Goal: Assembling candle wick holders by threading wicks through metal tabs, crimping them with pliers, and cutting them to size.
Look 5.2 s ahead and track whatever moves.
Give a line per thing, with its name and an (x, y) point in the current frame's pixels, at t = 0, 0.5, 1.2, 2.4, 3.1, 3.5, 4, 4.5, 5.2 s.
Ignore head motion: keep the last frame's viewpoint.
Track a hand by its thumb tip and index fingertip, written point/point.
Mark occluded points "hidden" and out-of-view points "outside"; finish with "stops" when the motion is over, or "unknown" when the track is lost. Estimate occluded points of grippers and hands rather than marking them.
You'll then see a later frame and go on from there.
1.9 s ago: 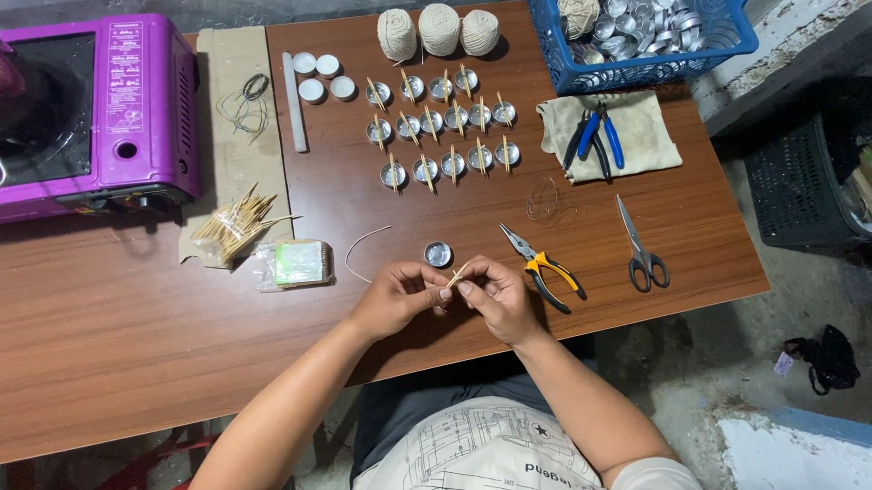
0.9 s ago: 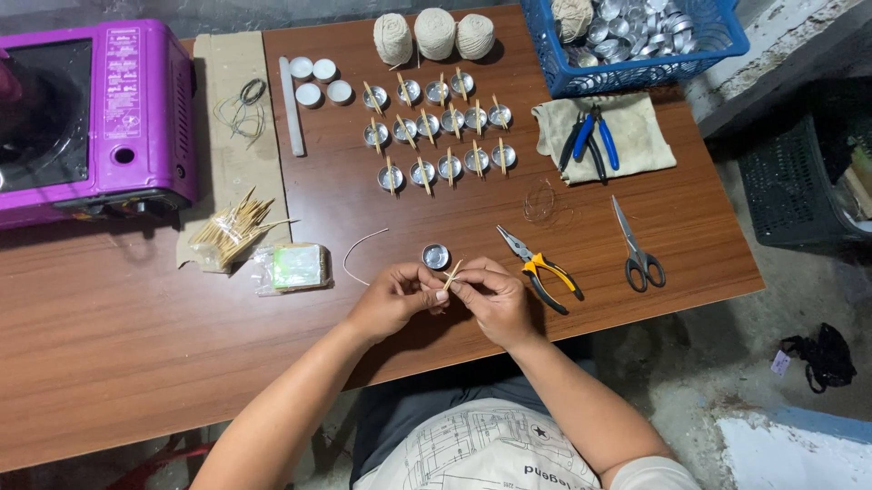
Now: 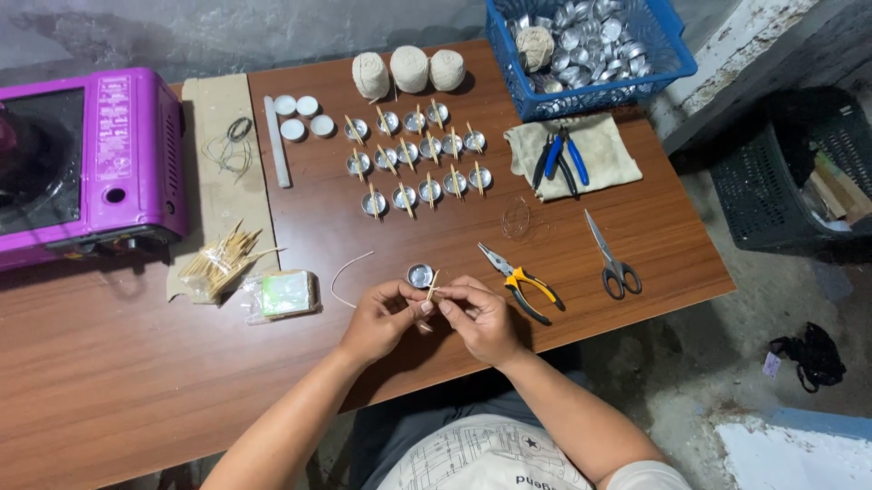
toothpick wick holder with wick: (432, 286) (423, 286) (430, 287) (430, 287) (430, 290) (395, 263) (383, 259) (470, 113) (461, 110)
aluminium tealight cup: hidden hidden hidden (607, 18) (460, 108) stops
left hand: (435, 304)/(430, 297) (423, 301)/(421, 299) (431, 304)/(426, 304) (431, 305)/(429, 304) (432, 305)/(427, 307) (399, 278)/(398, 277) (391, 275)/(394, 269) (404, 286)/(404, 273) (412, 295)/(409, 284)
right hand: (440, 300)/(433, 293) (598, 47)/(595, 42) (581, 60)/(584, 64) outside (467, 105)/(454, 108) (447, 162)/(446, 156) (388, 280)/(388, 288) (479, 134)/(479, 142) (474, 118)/(481, 128)

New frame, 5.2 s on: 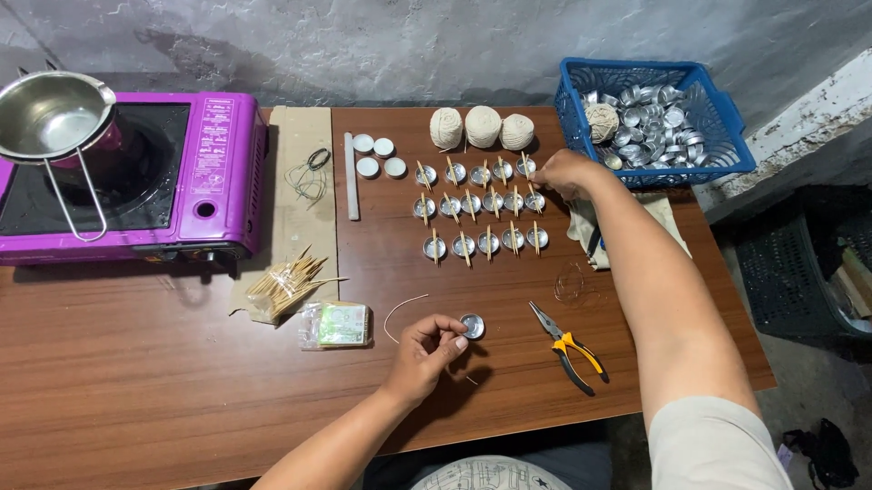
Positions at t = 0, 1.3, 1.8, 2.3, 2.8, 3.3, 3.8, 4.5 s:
aluminium tealight cup: (471, 327) (473, 327) (456, 307) stops
left hand: (468, 342)/(466, 330) (472, 347)/(473, 315) (465, 320)/(447, 299) (461, 325)/(464, 295) (428, 313)/(427, 283) (350, 277)/(349, 257) (320, 284)/(320, 269) (319, 256)/(320, 254)
right hand: (536, 176)/(541, 186) (494, 327)/(489, 316) (490, 333)/(484, 325) (489, 335)/(485, 328) stops

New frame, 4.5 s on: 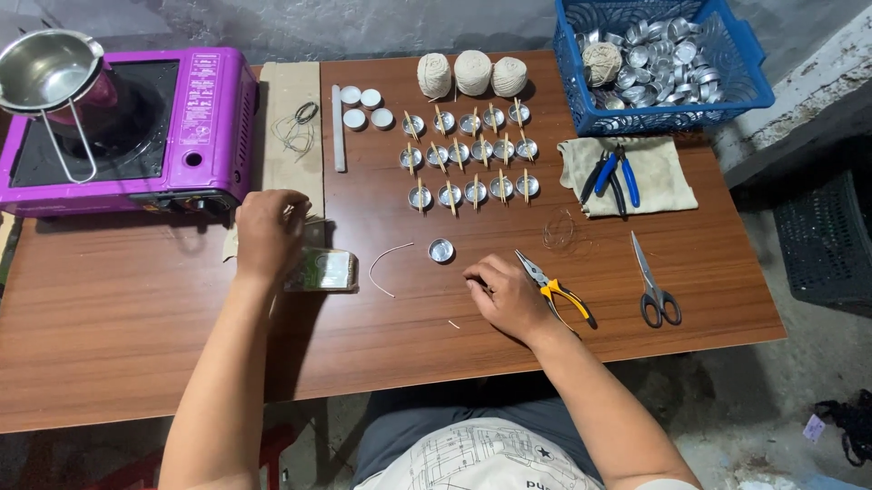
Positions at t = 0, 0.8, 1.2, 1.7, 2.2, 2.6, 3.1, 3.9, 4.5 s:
pair of toothpicks: hidden hidden (332, 223) (336, 225) (340, 213) (450, 296) (476, 280) (463, 305) (461, 312)
short white wick piece: (454, 324) (454, 324) (454, 324) (454, 324) (454, 324) (454, 324) (452, 323) (453, 313) (454, 306)
single toothpick: hidden hidden (351, 219) (378, 228) stops
left hand: (303, 205)/(305, 203) (304, 190)/(305, 174) (327, 211)/(336, 190) (331, 211)/(331, 187) (336, 210)/(334, 189) (446, 284)/(453, 269) (447, 322)/(451, 313) (455, 308)/(459, 309) (448, 307)/(454, 311)
right hand: (472, 285)/(466, 278) (470, 285)/(464, 277) (471, 284)/(465, 278) (470, 284)/(466, 279) (470, 284)/(464, 278) (450, 305)/(447, 308) (475, 292)/(470, 310) (468, 315)/(471, 338) (473, 319)/(471, 342)

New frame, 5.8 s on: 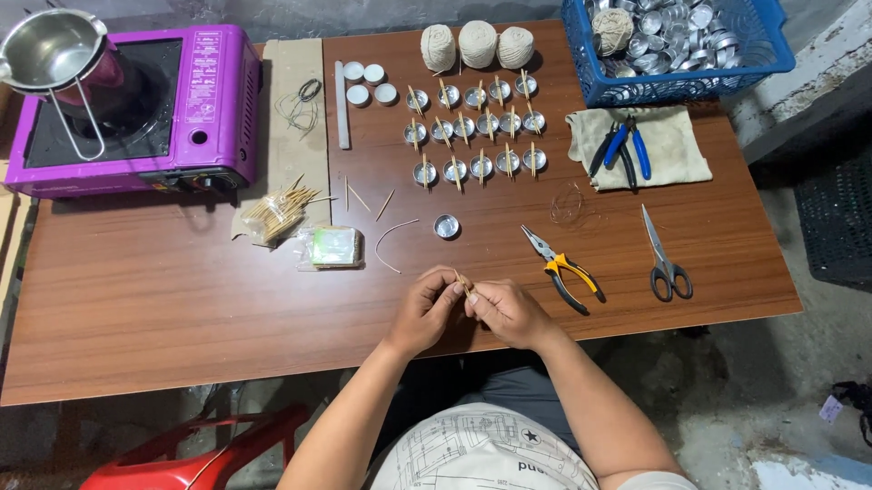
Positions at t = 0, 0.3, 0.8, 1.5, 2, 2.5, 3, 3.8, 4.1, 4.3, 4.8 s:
pair of toothpicks: (466, 284) (464, 281) (463, 283) (466, 284) (468, 285) (467, 281) (466, 278) (466, 277) (465, 273) (466, 262) (463, 254)
short white wick piece: hidden hidden hidden hidden hidden hidden hidden (464, 275) (465, 273) (469, 261) (464, 255)
left hand: (462, 283)/(468, 290) (461, 280)/(466, 289) (458, 285)/(461, 287) (463, 286)/(459, 284) (466, 287)/(462, 283) (467, 284)/(465, 285) (464, 281)/(466, 283) (454, 272)/(459, 276) (452, 270)/(455, 270) (461, 277)/(458, 266) (470, 262)/(472, 256)
right hand: (471, 295)/(473, 317) (471, 292)/(471, 314) (468, 288)/(465, 288) (470, 291)/(467, 285) (473, 290)/(471, 286) (474, 288)/(469, 282) (478, 286)/(467, 283) (480, 281)/(469, 278) (482, 280)/(470, 277) (485, 272)/(474, 270) (475, 264)/(468, 263)

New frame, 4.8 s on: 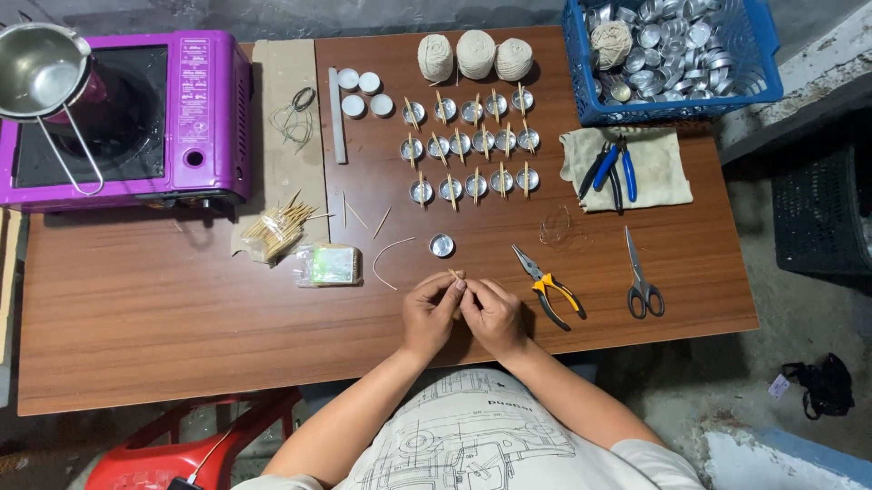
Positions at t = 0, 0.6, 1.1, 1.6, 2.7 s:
left hand: (462, 284)/(464, 278) (457, 292)/(461, 296) (459, 295)/(462, 297) (458, 295)/(461, 298) (463, 296)/(458, 313)

